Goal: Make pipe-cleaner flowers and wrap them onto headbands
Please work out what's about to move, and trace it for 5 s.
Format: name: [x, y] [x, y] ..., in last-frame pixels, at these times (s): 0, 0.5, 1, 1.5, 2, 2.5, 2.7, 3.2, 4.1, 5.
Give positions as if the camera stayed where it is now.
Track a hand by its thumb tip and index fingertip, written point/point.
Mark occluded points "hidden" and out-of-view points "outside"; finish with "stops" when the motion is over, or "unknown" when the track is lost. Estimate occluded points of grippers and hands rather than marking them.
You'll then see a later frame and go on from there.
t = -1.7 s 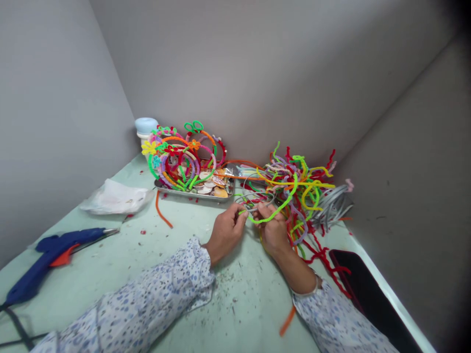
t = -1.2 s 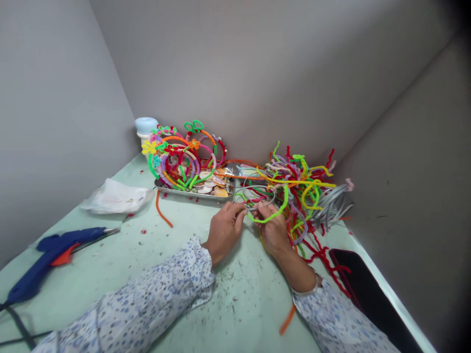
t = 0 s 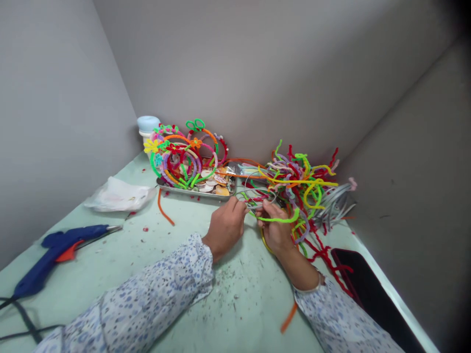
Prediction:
lime green pipe cleaner: [278, 221] [277, 222] [275, 221] [275, 221] [275, 223] [272, 246] [267, 249] [263, 248] stops
thin gray headband: [254, 199] [255, 199] [255, 201] [255, 200] [256, 203] [261, 207] stops
left hand: [246, 211]/[244, 213] [247, 211]/[246, 210] [247, 213]/[245, 213] [240, 204]/[242, 205] stops
right hand: [265, 201]/[260, 209] [266, 201]/[261, 208] [266, 201]/[261, 209] [268, 199]/[262, 207] [263, 202]/[257, 205] [245, 213]/[243, 207] [246, 212]/[243, 207] [247, 211]/[243, 207] stops

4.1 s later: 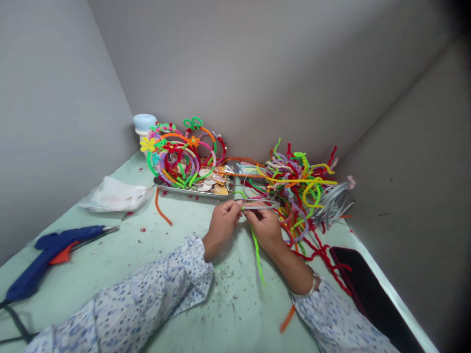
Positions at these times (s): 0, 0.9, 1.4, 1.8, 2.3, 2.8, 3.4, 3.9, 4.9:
lime green pipe cleaner: [257, 248] [259, 251] [260, 237] [260, 232] [256, 226] [256, 225] [253, 204] [252, 202] [250, 197]
thin gray headband: [259, 206] [259, 207] [259, 206] [258, 202] [257, 194] [257, 191] [256, 193] [255, 194] [253, 198]
left hand: [242, 201]/[240, 216] [242, 202]/[243, 217] [240, 199]/[240, 213] [239, 198]/[242, 212] [239, 198]/[241, 210] [239, 200]/[239, 207] [236, 198]/[238, 206] [238, 198]/[238, 205] [238, 205]/[238, 202]
right hand: [246, 209]/[241, 206] [248, 208]/[242, 206] [257, 206]/[251, 204] unknown

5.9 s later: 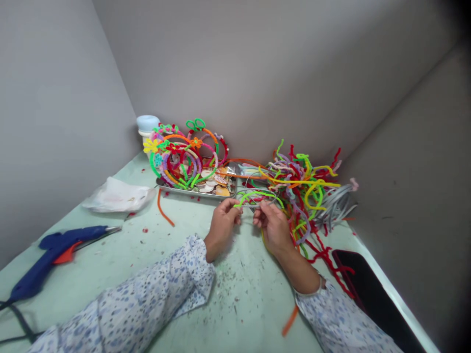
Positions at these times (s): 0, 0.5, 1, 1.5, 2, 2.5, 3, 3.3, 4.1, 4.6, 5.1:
lime green pipe cleaner: [259, 193] [258, 195] [258, 201] [259, 204] [260, 206] [261, 205] [264, 203] [262, 199] [259, 199] [227, 201] [216, 216]
thin gray headband: [255, 199] [255, 199] [255, 199] [255, 199] [255, 199] [255, 198] [258, 198] [257, 195] [254, 191] [240, 194] [234, 192]
left hand: [241, 209]/[241, 206] [241, 209]/[242, 205] [242, 211]/[244, 207] [243, 212]/[248, 208] [242, 212]/[248, 210] [241, 206]/[244, 214] [257, 216]/[258, 222] [259, 219]/[259, 224] [253, 213]/[253, 207] [238, 192]/[240, 194] [251, 213]/[250, 210]

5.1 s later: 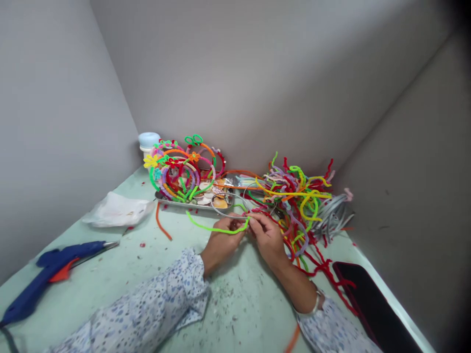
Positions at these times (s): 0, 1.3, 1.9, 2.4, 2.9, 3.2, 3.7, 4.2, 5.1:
lime green pipe cleaner: [213, 229] [212, 217] [219, 210] [222, 208] [226, 205] [227, 204] stops
left hand: [248, 226]/[247, 222] [245, 224]/[248, 221] [244, 222]/[245, 225] [243, 221]/[243, 226] [241, 220]/[240, 227] [240, 220]/[239, 226] [238, 220]/[238, 227] [239, 224]/[238, 220] [240, 223]/[245, 222]
right hand: [252, 220]/[247, 216] [251, 222]/[249, 226] [250, 223]/[247, 225] [250, 222]/[247, 223] [247, 223]/[245, 224] [246, 225]/[243, 225] [246, 226]/[242, 226] [250, 221]/[249, 225] [250, 222]/[249, 228]

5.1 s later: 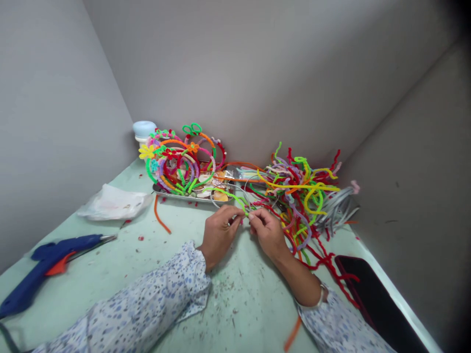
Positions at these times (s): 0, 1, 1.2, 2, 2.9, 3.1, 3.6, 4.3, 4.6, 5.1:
lime green pipe cleaner: [230, 195] [233, 195] [233, 195] [232, 195] [224, 196] [224, 196] [223, 196] [219, 204] stops

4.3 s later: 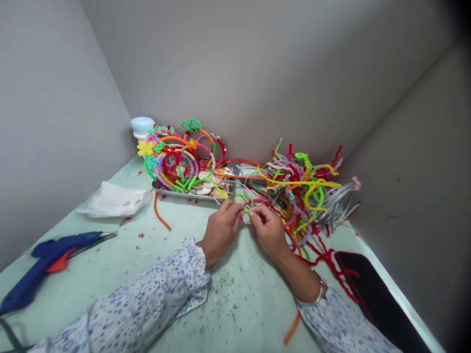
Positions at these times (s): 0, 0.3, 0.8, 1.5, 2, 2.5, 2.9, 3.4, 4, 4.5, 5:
lime green pipe cleaner: [219, 201] [217, 201] [218, 202] [216, 203] [216, 203] [216, 203] [239, 207] [236, 203] [239, 212] [245, 212] [245, 223]
thin gray headband: [233, 195] [232, 195] [233, 195] [234, 195] [234, 195] [235, 195] [242, 194] [243, 195] [242, 194] [235, 196] [234, 196]
right hand: [251, 213]/[249, 215] [251, 214]/[247, 215] [252, 213]/[249, 213] [251, 213]/[248, 213] [251, 213]/[247, 213] [251, 213]/[246, 211] [257, 208]/[253, 209] [262, 206]/[257, 207] [259, 207]/[256, 209] [253, 211]/[251, 216] [254, 211]/[251, 215]

